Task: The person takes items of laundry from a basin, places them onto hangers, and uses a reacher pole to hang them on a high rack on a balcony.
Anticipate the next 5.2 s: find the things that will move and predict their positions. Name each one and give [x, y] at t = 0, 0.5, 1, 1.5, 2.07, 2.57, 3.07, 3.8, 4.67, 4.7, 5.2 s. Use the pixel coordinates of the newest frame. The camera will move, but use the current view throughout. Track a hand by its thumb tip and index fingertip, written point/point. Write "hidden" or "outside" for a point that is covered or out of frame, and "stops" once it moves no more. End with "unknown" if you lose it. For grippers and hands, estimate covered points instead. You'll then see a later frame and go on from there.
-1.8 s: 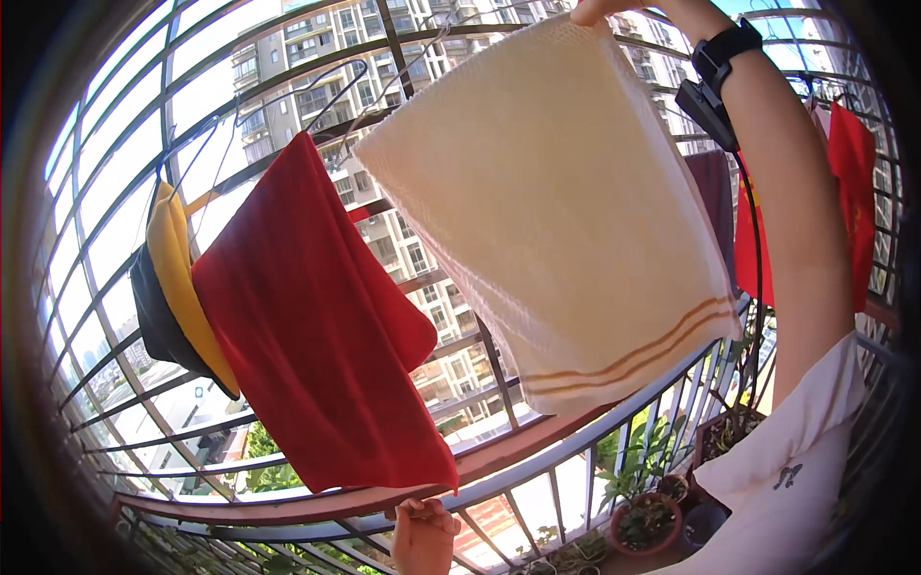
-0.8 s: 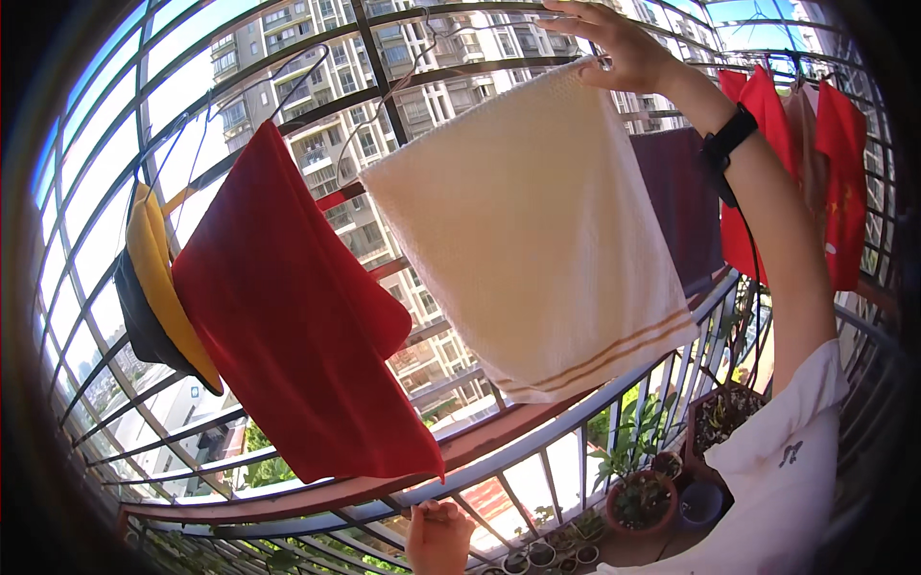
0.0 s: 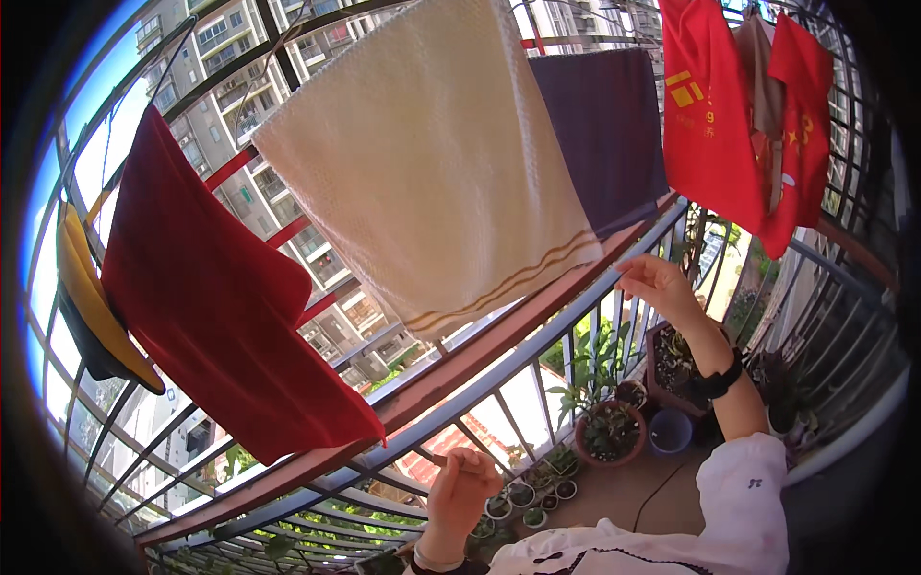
left hand: [448, 460]/[474, 465] [500, 552]/[503, 557] outside outside outside outside outside [473, 566]/outside outside outside outside
right hand: [627, 287]/[620, 279] outside outside outside outside outside outside outside outside outside outside

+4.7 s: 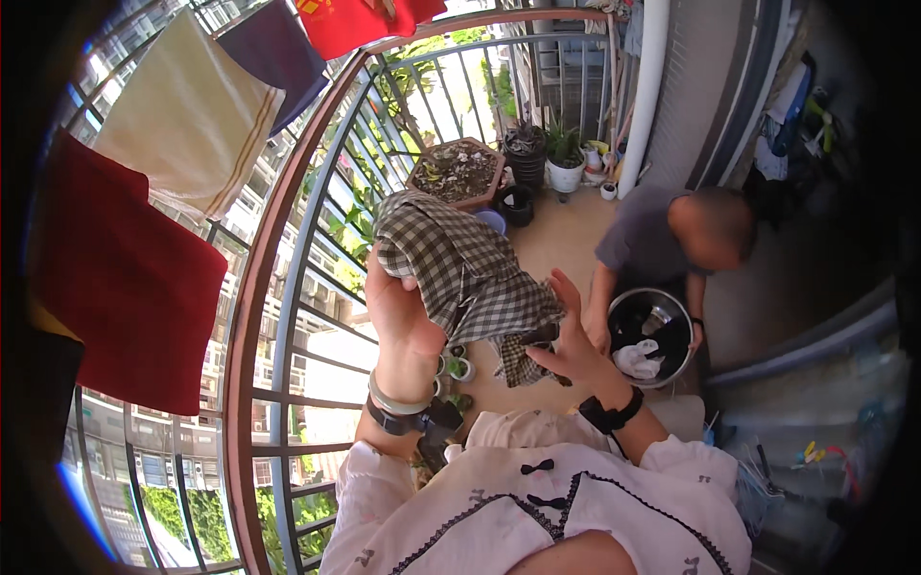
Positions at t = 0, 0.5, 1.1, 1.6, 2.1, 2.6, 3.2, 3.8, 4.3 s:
checkered trousers: [472, 285] [514, 297] [523, 295] [528, 295] [558, 313] [560, 348] [576, 390] [568, 397] [558, 390]
left hand: [380, 238]/[410, 223] [421, 257]/[446, 249] [410, 301]/[395, 290] [403, 281]/[415, 285] [435, 314]/[430, 279] [470, 332]/[450, 295] [500, 391]/[480, 369] [495, 425]/[476, 407] [497, 430]/[480, 409]
right hand: [536, 338]/[551, 285] [580, 290]/[565, 263] [607, 246]/[585, 238] [646, 224]/[623, 216] [635, 302]/[617, 293] [609, 344]/[587, 342] [649, 411]/[658, 408] [647, 410]/[663, 411] [666, 408]/[675, 425]

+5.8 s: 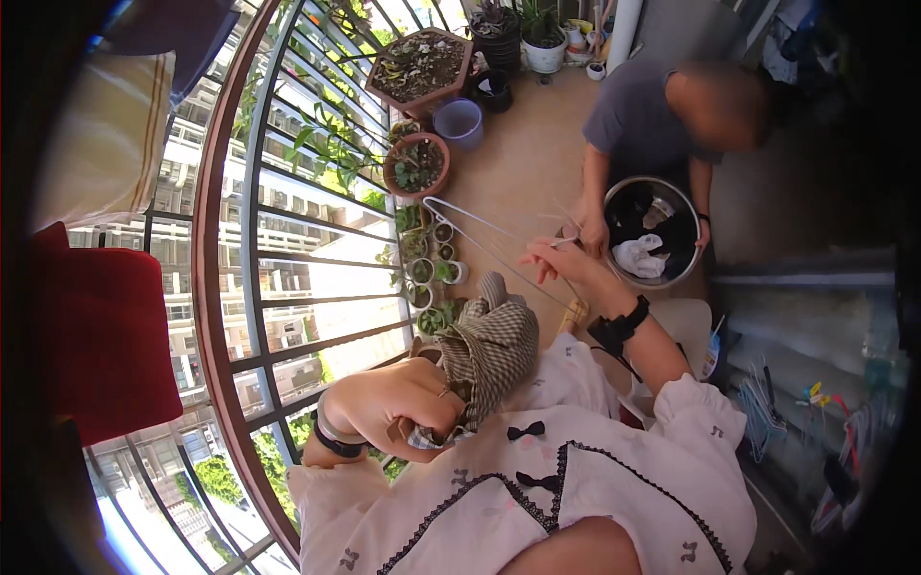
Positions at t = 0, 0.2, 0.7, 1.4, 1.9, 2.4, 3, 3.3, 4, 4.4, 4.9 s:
checkered trousers: [482, 352] [468, 372] [419, 327] [381, 327] [362, 337] [362, 351] [426, 235] [421, 218] [379, 161] [392, 264] [375, 293]
light blue wire hanger: [504, 252] [460, 320] [529, 212] [588, 237] [508, 311] [502, 319] [598, 223] [495, 217] [498, 127] [396, 187] [368, 212]
left hand: [441, 448]/[420, 432] [414, 442]/[385, 433] [397, 390]/[353, 319] [369, 336]/[338, 341] [336, 329]/[315, 337] [320, 345]/[311, 345] [380, 318]/[337, 283] [382, 312]/[363, 282] [282, 314]/[276, 311] [371, 299]/[367, 290] [367, 308]/[361, 293]
right hand: [534, 247]/[535, 265] [452, 300]/[460, 320] [479, 296]/[485, 277] [597, 331]/[596, 302] [601, 295]/[580, 294] [578, 309]/[563, 308] [712, 228]/[672, 224] [619, 213]/[552, 198] [760, 228]/[675, 160] [440, 4]/outside [369, 75]/[350, 68]

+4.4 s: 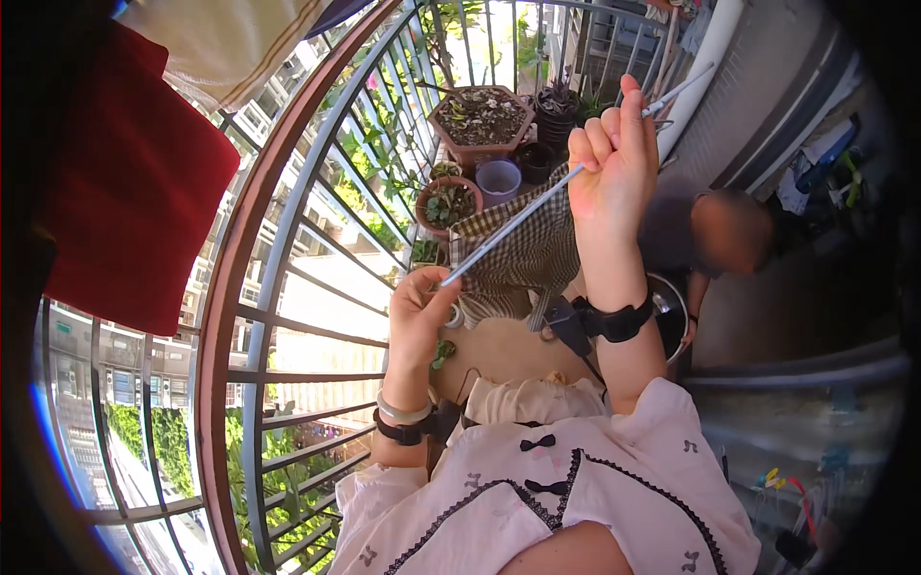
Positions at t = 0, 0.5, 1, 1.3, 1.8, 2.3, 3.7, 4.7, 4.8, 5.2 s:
checkered trousers: [515, 252] [478, 274] [460, 273] [450, 277] [492, 283] [509, 327] [508, 401] [490, 519] [501, 531] [554, 572]
light blue wire hanger: [554, 194] [505, 206] [456, 224] [462, 229] [471, 260] [458, 265] [546, 397] [513, 495] [523, 508] [571, 554]
wooden clothespin: hidden hidden hidden hidden hidden hidden hidden [536, 509] [562, 525] [625, 557]
left hand: [450, 286]/[447, 277] [438, 294]/[436, 280] [334, 296]/[339, 279] [405, 304]/[410, 280] [411, 300]/[420, 290] [426, 256]/[419, 261] [513, 436]/[515, 425] [540, 497]/[534, 491] [557, 511]/[550, 506] [610, 549]/[604, 549]
right hand: [641, 100]/[619, 80] [574, 113]/[559, 100] [496, 164]/[476, 148] [463, 215]/[450, 191] [409, 300]/[413, 261] [618, 425]/[626, 409] [662, 325]/[650, 317] [399, 339]/[396, 347] [389, 376]/[388, 384] [426, 514]/[432, 515]

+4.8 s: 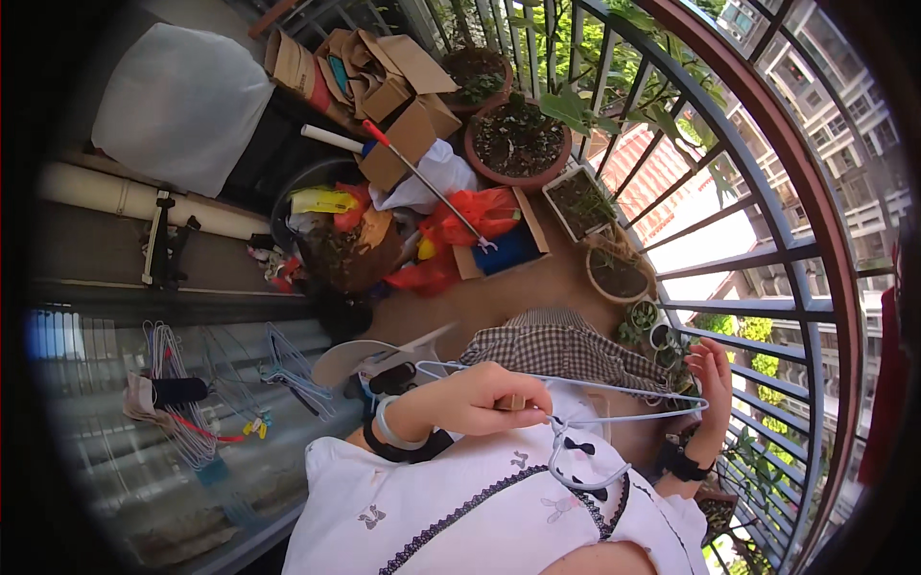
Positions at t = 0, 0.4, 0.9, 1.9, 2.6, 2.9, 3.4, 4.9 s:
checkered trousers: [561, 349] [448, 316] [387, 282] [360, 267] [204, 191] [167, 120] [258, 82] hidden
light blue wire hanger: [568, 400] [457, 359] [406, 360] [256, 316] [89, 168] hidden hidden hidden
metal reacher pole with red handle: [427, 184] [427, 184] [421, 174] [518, 234] [511, 38] [363, 27] [291, 11] hidden
wooden clothespin: [511, 404] [391, 386] hidden hidden [73, 221] hidden hidden hidden
left hand: [536, 423]/[542, 419] [421, 392]/[427, 387] [299, 407]/[312, 420] [221, 431]/[229, 433] [86, 190]/[96, 185] unknown
right hand: [709, 355]/[702, 341] [582, 236]/[572, 234] [419, 153]/[420, 156] [519, 237]/[514, 242] [610, 223]/[612, 192] [570, 211]/[562, 177] [487, 165]/[468, 133] unknown

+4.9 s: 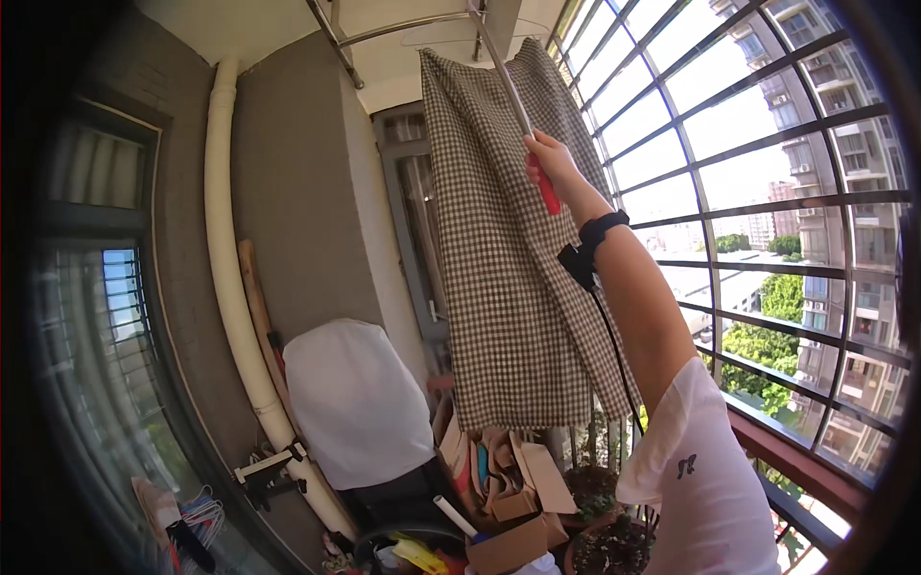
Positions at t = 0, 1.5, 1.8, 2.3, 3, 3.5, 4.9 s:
checkered trousers: [518, 244] [514, 222] [510, 393] stops
light blue wire hanger: [482, 32] [489, 55] [502, 66] hidden hidden hidden hidden
metal reacher pole with red handle: [511, 93] [518, 103] [517, 172] [474, 389] outside outside outside
right hand: [525, 138]/[522, 139] [531, 150]/[532, 148] [538, 252]/[538, 239] [543, 506]/[542, 490] [548, 541]/[542, 538] [537, 565]/[533, 563] [539, 547]/[538, 548]

